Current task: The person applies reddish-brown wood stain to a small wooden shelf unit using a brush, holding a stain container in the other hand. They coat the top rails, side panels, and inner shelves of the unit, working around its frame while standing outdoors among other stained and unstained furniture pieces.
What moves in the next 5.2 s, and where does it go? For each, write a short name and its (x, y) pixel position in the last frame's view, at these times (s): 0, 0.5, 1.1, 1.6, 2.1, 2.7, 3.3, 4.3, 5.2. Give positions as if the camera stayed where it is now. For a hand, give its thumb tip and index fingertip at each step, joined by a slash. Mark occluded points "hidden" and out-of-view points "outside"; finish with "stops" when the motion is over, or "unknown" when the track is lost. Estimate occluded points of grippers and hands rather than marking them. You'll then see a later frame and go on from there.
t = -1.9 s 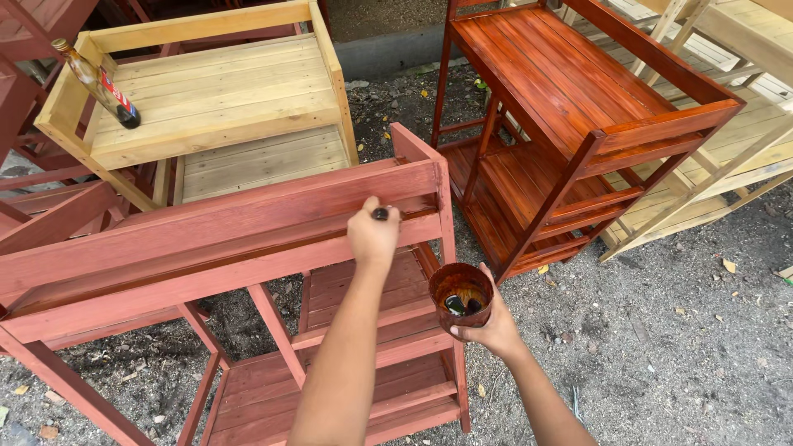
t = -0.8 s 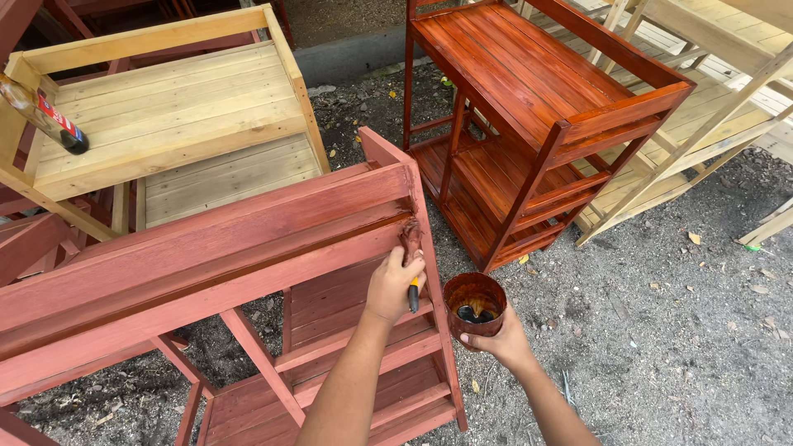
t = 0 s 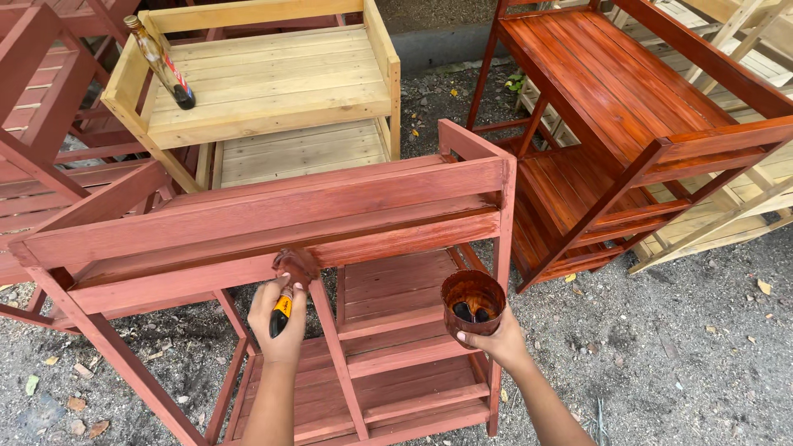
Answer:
paintbrush with yellow and black handle: (287, 290) (420, 251) (312, 277) (364, 272) (486, 253) (487, 255) (495, 238) (411, 254) (163, 306)
round reddish-brown stain container: (473, 306) (514, 305) (479, 302) (494, 307) (523, 306) (546, 320) (541, 319) (498, 304) (370, 311)
left hand: (296, 289)/(286, 278) (435, 258)/(431, 248) (320, 280)/(313, 269) (372, 275)/(366, 263) (494, 260)/(489, 256) (499, 258)/(493, 253) (505, 241)/(498, 238) (419, 258)/(412, 256) (171, 304)/(163, 304)
right hand: (460, 334)/(481, 295) (500, 333)/(523, 295) (465, 330)/(486, 294) (478, 333)/(499, 300) (502, 331)/(529, 299) (524, 344)/(552, 313) (521, 345)/(550, 310) (477, 332)/(499, 296) (355, 345)/(377, 301)

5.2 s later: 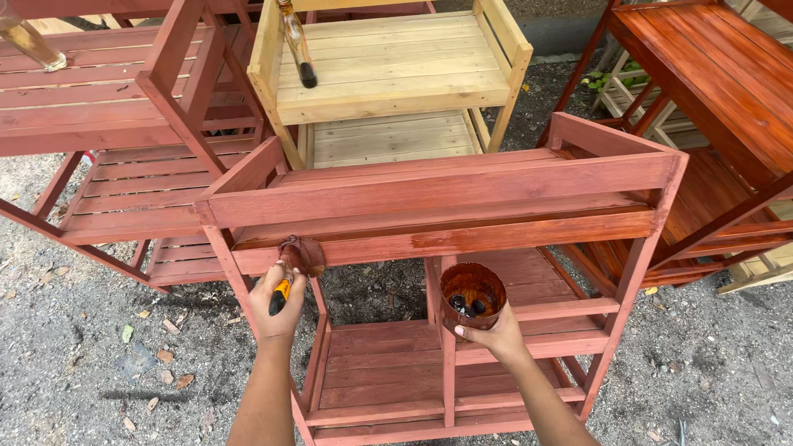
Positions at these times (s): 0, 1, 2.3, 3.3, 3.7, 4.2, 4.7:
paintbrush with yellow and black handle: (290, 273) (286, 285) (276, 267) (408, 253) (455, 268) (380, 271) (289, 282)
round reddish-brown stain container: (472, 299) (462, 294) (451, 302) (488, 312) (505, 309) (486, 306) (479, 306)
left hand: (297, 272)/(290, 271) (300, 279)/(293, 282) (283, 268)/(276, 267) (423, 256)/(419, 254) (465, 272)/(459, 271) (388, 269)/(383, 260) (297, 277)/(287, 273)
right hand: (458, 330)/(477, 289) (452, 327)/(463, 286) (445, 336)/(454, 293) (480, 342)/(491, 303) (496, 338)/(505, 301) (477, 338)/(486, 300) (471, 338)/(479, 299)

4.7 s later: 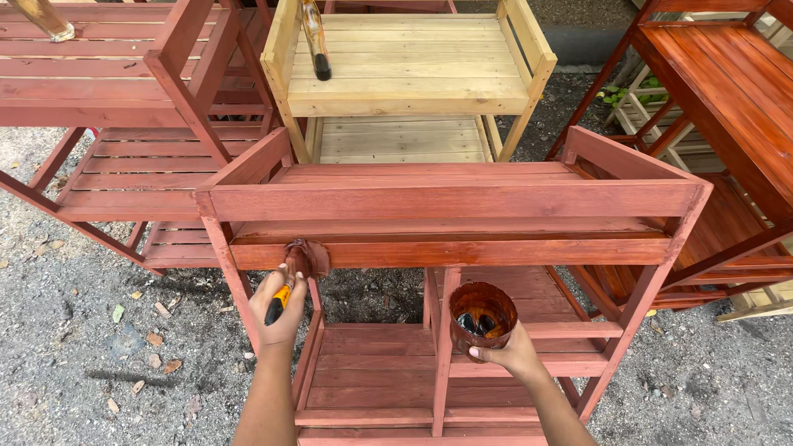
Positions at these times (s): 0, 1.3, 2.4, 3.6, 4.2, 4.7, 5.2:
paintbrush with yellow and black handle: (290, 280) (487, 264) (617, 263) (360, 268) (481, 307) (433, 294) (423, 269)
round reddish-brown stain container: (482, 318) (575, 342) (671, 369) (519, 334) (545, 347) (546, 352) (535, 343)
left hand: (299, 275)/(289, 271) (495, 265)/(493, 259) (630, 274)/(625, 266) (367, 271)/(360, 264) (481, 320)/(490, 316) (430, 306)/(436, 302) (425, 283)/(424, 276)
right hand: (472, 352)/(482, 312) (567, 376)/(577, 333) (653, 395)/(667, 363) (506, 364)/(521, 325) (527, 375)/(545, 345) (527, 381)/(551, 347) (519, 370)/(539, 336)

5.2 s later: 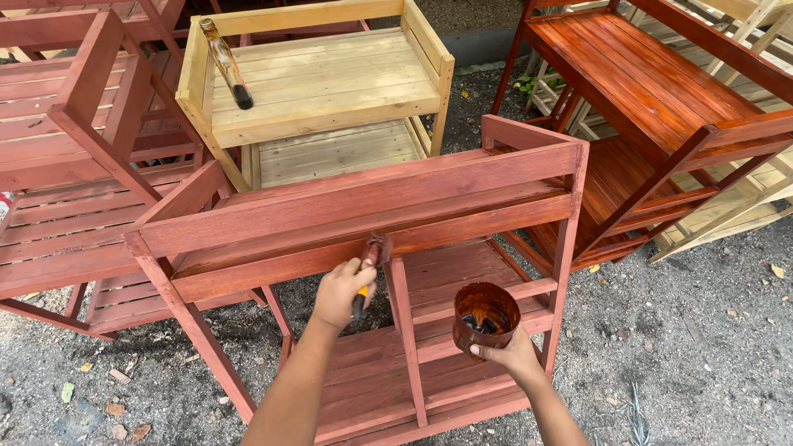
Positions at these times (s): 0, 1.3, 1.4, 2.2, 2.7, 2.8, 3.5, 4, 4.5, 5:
paintbrush with yellow and black handle: (367, 273) (465, 240) (516, 238) (405, 251) (256, 287) (232, 292) (236, 325) (494, 305) (573, 333) (591, 316)
round reddish-brown stain container: (484, 318) (549, 333) (554, 331) (493, 309) (439, 316) (440, 316) (429, 319) (502, 318) (564, 332) (577, 333)
left hand: (372, 285)/(369, 279) (480, 246)/(481, 238) (530, 244)/(531, 235) (411, 258)/(403, 253) (264, 288)/(252, 290) (241, 294)/(230, 293) (252, 319)/(234, 316) (504, 318)/(502, 295) (570, 341)/(577, 325) (598, 322)/(596, 306)
right hand: (474, 347)/(488, 312) (539, 362)/(547, 327) (549, 363)/(555, 330) (485, 341)/(488, 307) (434, 347)/(437, 313) (433, 346)/(438, 312) (427, 352)/(436, 301) (494, 352)/(501, 298) (548, 366)/(565, 302) (566, 370)/(577, 307)

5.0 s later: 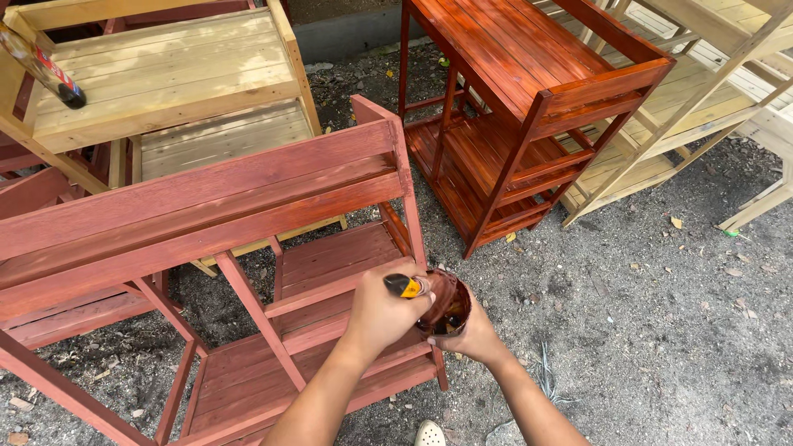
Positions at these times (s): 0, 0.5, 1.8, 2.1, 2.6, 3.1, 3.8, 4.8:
paintbrush with yellow and black handle: (421, 291) (389, 301) (365, 286) (372, 241) (382, 269) (389, 257) (383, 246) (393, 258)
round reddish-brown stain container: (442, 306) (428, 305) (465, 308) (490, 320) (474, 319) (488, 327) (479, 316) (485, 323)
left hand: (428, 296)/(426, 280) (398, 295)/(389, 296) (355, 274)/(361, 275) (363, 225)/(369, 228) (386, 253)/(380, 258) (395, 241)/(385, 244) (377, 232)/(377, 235) (396, 240)/(390, 249)
right hand: (431, 343)/(444, 281) (415, 340)/(437, 283) (451, 338)/(459, 307) (475, 348)/(482, 325) (461, 349)/(468, 319) (475, 356)/(482, 327) (465, 346)/(471, 318) (470, 354)/(480, 327)

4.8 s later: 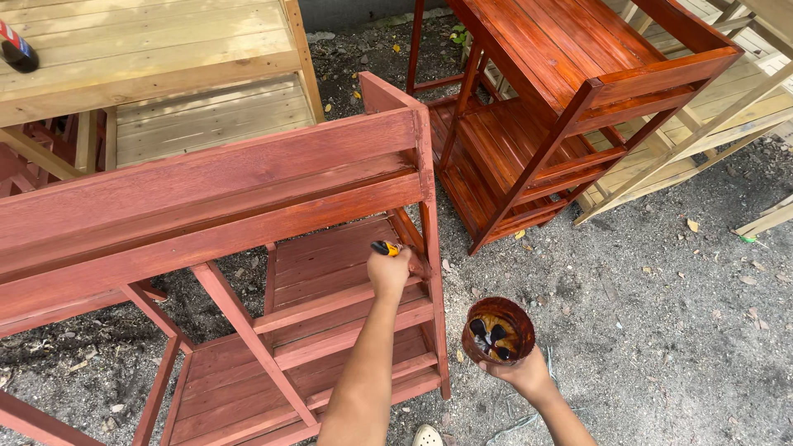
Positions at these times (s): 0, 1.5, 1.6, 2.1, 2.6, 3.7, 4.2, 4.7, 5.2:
paintbrush with yellow and black handle: (400, 256) (370, 288) (348, 285) (311, 287) (308, 275) (383, 249) (337, 281) (282, 295) (351, 283)
round reddish-brown stain container: (498, 332) (456, 324) (457, 321) (447, 323) (465, 327) (465, 327) (449, 319) (446, 319) (460, 305)
left hand: (404, 238)/(397, 247) (372, 288)/(376, 281) (350, 288)/(351, 274) (311, 289)/(308, 286) (312, 280)/(305, 283) (394, 241)/(389, 238) (343, 281)/(343, 266) (287, 287)/(280, 287) (358, 276)/(354, 278)
right hand: (481, 366)/(491, 336) (442, 359)/(447, 329) (442, 357)/(447, 330) (436, 358)/(439, 328) (450, 362)/(456, 330) (451, 360)/(460, 325) (433, 352)/(444, 318) (430, 351)/(436, 323) (454, 338)/(455, 305)

